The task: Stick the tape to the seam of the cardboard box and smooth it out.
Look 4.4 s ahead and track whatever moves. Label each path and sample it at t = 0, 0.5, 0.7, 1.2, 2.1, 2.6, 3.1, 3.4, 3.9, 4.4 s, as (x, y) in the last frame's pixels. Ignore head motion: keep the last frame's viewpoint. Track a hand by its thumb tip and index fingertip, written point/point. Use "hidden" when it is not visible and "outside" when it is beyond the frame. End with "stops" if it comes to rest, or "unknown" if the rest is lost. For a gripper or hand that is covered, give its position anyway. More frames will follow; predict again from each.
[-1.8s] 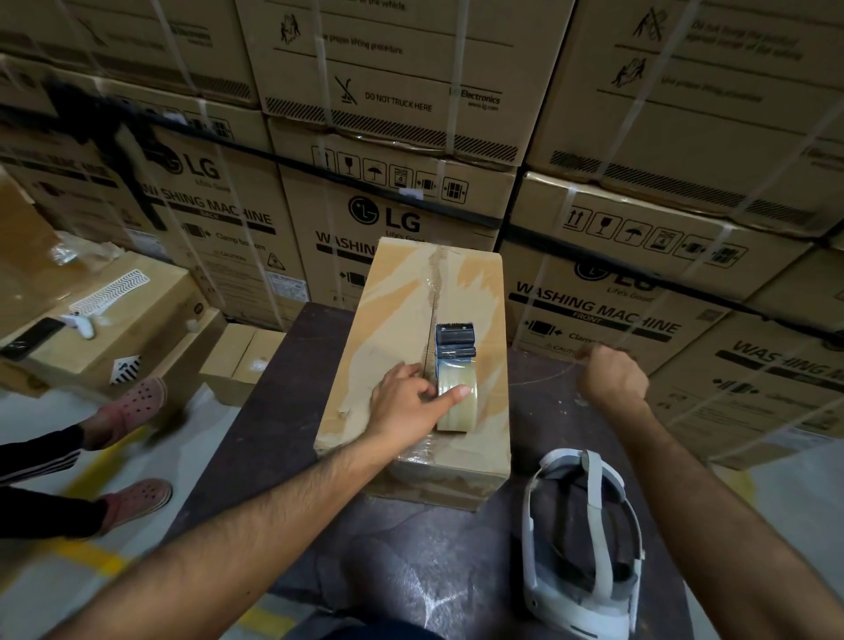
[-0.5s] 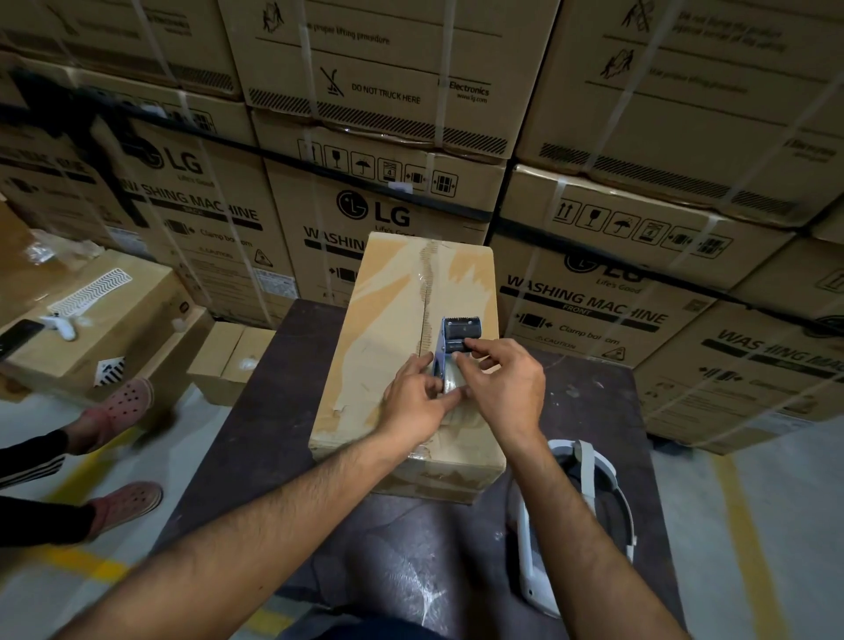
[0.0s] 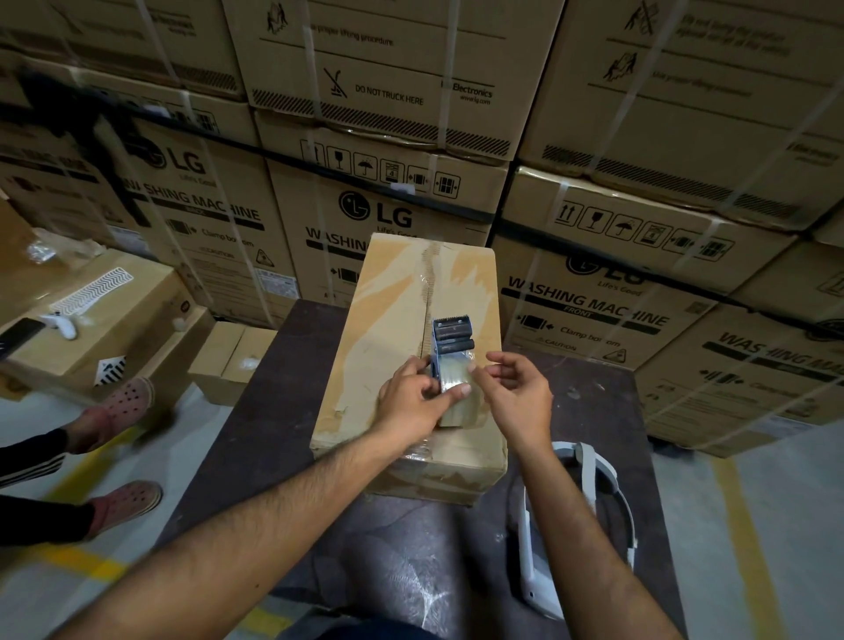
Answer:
blue tape dispenser with clear tape roll: (455, 371) (456, 368) (456, 366) (458, 366) (452, 366) (450, 366) (456, 368) (456, 366) (462, 350) (457, 349)
left hand: (473, 383)/(449, 403) (466, 376)/(435, 404) (467, 372)/(431, 402) (461, 352)/(431, 382) (443, 343)/(441, 342) (435, 336)/(436, 327) (441, 341)/(447, 330) (448, 338)/(454, 325) (451, 320)/(466, 307) (441, 336)/(447, 321)
right hand: (469, 365)/(485, 360) (458, 339)/(468, 341) (457, 344)/(468, 336) (458, 345)/(473, 331) (453, 347)/(469, 333) (453, 346)/(464, 336) (458, 365)/(473, 347) (458, 359)/(463, 353) (444, 362)/(451, 354) (438, 368)/(439, 361)

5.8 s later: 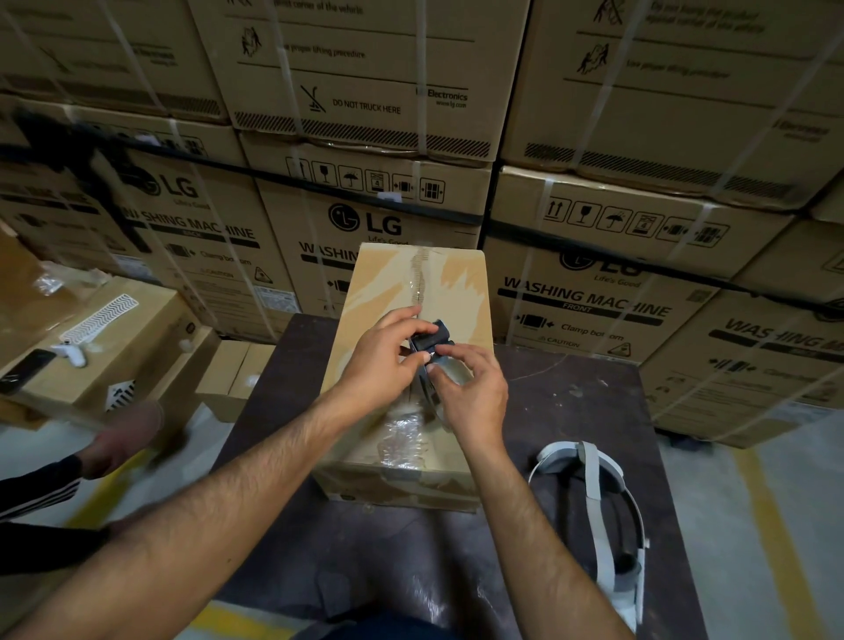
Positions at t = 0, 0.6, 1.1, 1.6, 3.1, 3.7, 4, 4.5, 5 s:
left hand: (423, 355)/(435, 325) (427, 357)/(430, 327) (432, 361)/(432, 324) (433, 352)/(424, 319) (434, 345)/(421, 330) (435, 351)/(428, 338) (433, 352)/(435, 339) (437, 337)/(436, 337) (429, 336)/(430, 338)
right hand: (430, 365)/(438, 348) (441, 351)/(441, 352) (450, 361)/(454, 364) (452, 351)/(459, 344) (446, 332)/(453, 314) (445, 329)/(465, 323) (444, 337)/(460, 324) (447, 331)/(455, 324) (443, 347)/(448, 340)

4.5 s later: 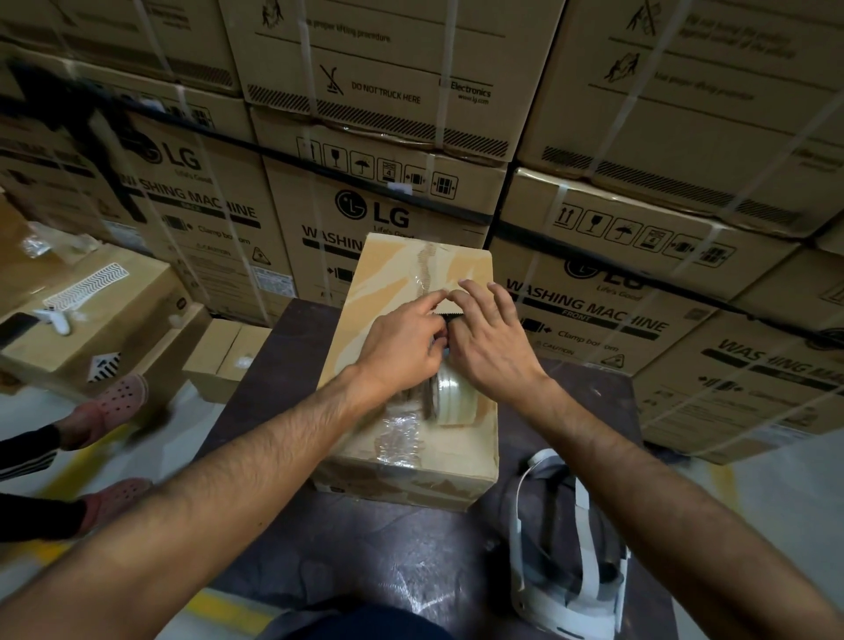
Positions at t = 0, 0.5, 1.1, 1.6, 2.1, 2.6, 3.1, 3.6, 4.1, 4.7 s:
blue tape dispenser with clear tape roll: (450, 373) (444, 360) (441, 346) (439, 350) (438, 349) (437, 351) (437, 368) (447, 365) (439, 360) (414, 354)
left hand: (444, 336)/(443, 337) (436, 334)/(437, 337) (430, 340)/(431, 343) (429, 348)/(429, 350) (428, 357)/(442, 350) (431, 361)/(443, 352) (435, 356)/(439, 353) (433, 353)/(442, 343) (434, 344)/(439, 340) (398, 340)/(400, 323)
right hand: (455, 331)/(463, 325) (448, 347)/(455, 340) (442, 347)/(444, 353) (447, 351)/(451, 352) (443, 356)/(462, 357) (443, 356)/(464, 358) (445, 351)/(456, 352) (427, 373)/(454, 338) (417, 367)/(445, 338) (404, 367)/(417, 342)

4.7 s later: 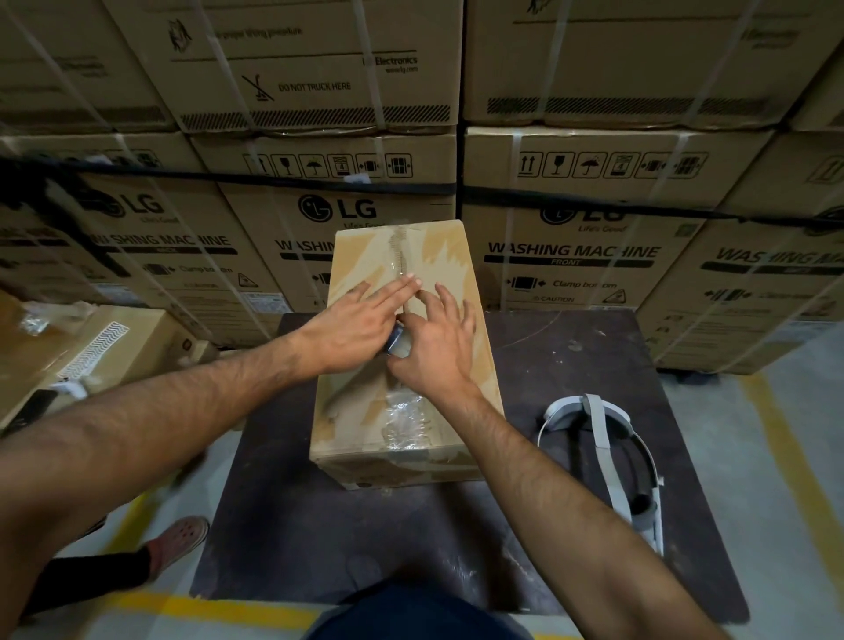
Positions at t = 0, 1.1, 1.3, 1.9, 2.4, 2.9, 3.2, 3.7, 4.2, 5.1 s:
blue tape dispenser with clear tape roll: (400, 339) (374, 356) (375, 354) (396, 339) (411, 350) (422, 347) (420, 330) (420, 340) (418, 339) (428, 345)
left hand: (381, 329)/(380, 312) (359, 356)/(361, 349) (360, 360)/(360, 358) (371, 326)/(375, 332) (406, 316)/(411, 324) (423, 318)/(428, 302) (437, 371)/(426, 378) (437, 371)/(427, 389) (432, 361)/(419, 385) (442, 364)/(413, 384)
right hand: (392, 354)/(400, 327) (379, 361)/(372, 335) (379, 361)/(371, 334) (385, 361)/(390, 310) (407, 330)/(412, 327) (429, 324)/(429, 349) (426, 317)/(412, 333) (432, 316)/(425, 345) (444, 334)/(436, 327) (427, 319)/(424, 312)

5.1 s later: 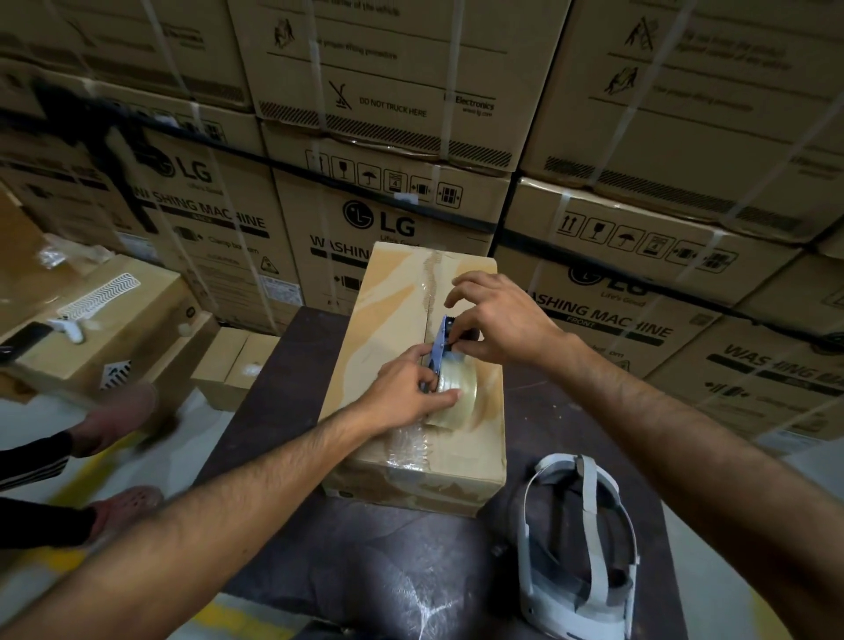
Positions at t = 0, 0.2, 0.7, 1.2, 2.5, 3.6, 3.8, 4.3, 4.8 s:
left hand: (461, 393)/(427, 406) (462, 391)/(433, 405) (461, 386)/(430, 402) (461, 387)/(430, 401) (451, 387)/(429, 405) (422, 348)/(421, 344) (418, 346)/(425, 345) (428, 346)/(430, 343) (428, 350)/(431, 344)
right hand: (457, 347)/(455, 340) (455, 351)/(459, 341) (454, 348)/(460, 339) (461, 342)/(481, 334) (451, 354)/(485, 342) (439, 354)/(477, 348) (442, 352)/(479, 347) (449, 352)/(486, 346) (448, 352)/(486, 350)

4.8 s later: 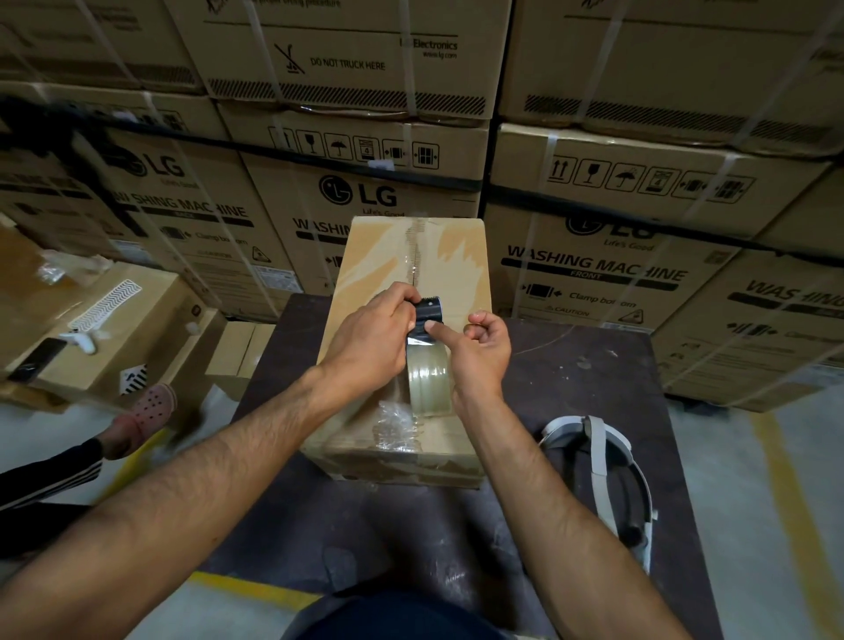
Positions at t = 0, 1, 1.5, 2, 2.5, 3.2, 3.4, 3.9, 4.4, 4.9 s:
left hand: (403, 328)/(406, 321) (406, 334)/(406, 324) (408, 330)/(412, 319) (403, 330)/(408, 319) (405, 329)/(410, 319) (415, 341)/(416, 325) (417, 338)/(413, 327) (407, 337)/(401, 338) (409, 338)/(408, 335) (413, 338)/(409, 334)
right hand: (427, 327)/(467, 320) (417, 345)/(446, 325) (426, 334)/(464, 321) (423, 326)/(454, 322) (420, 339)/(462, 333) (420, 330)/(455, 329) (431, 329)/(462, 326) (423, 328)/(455, 324) (433, 332)/(467, 325) (433, 333)/(468, 328)

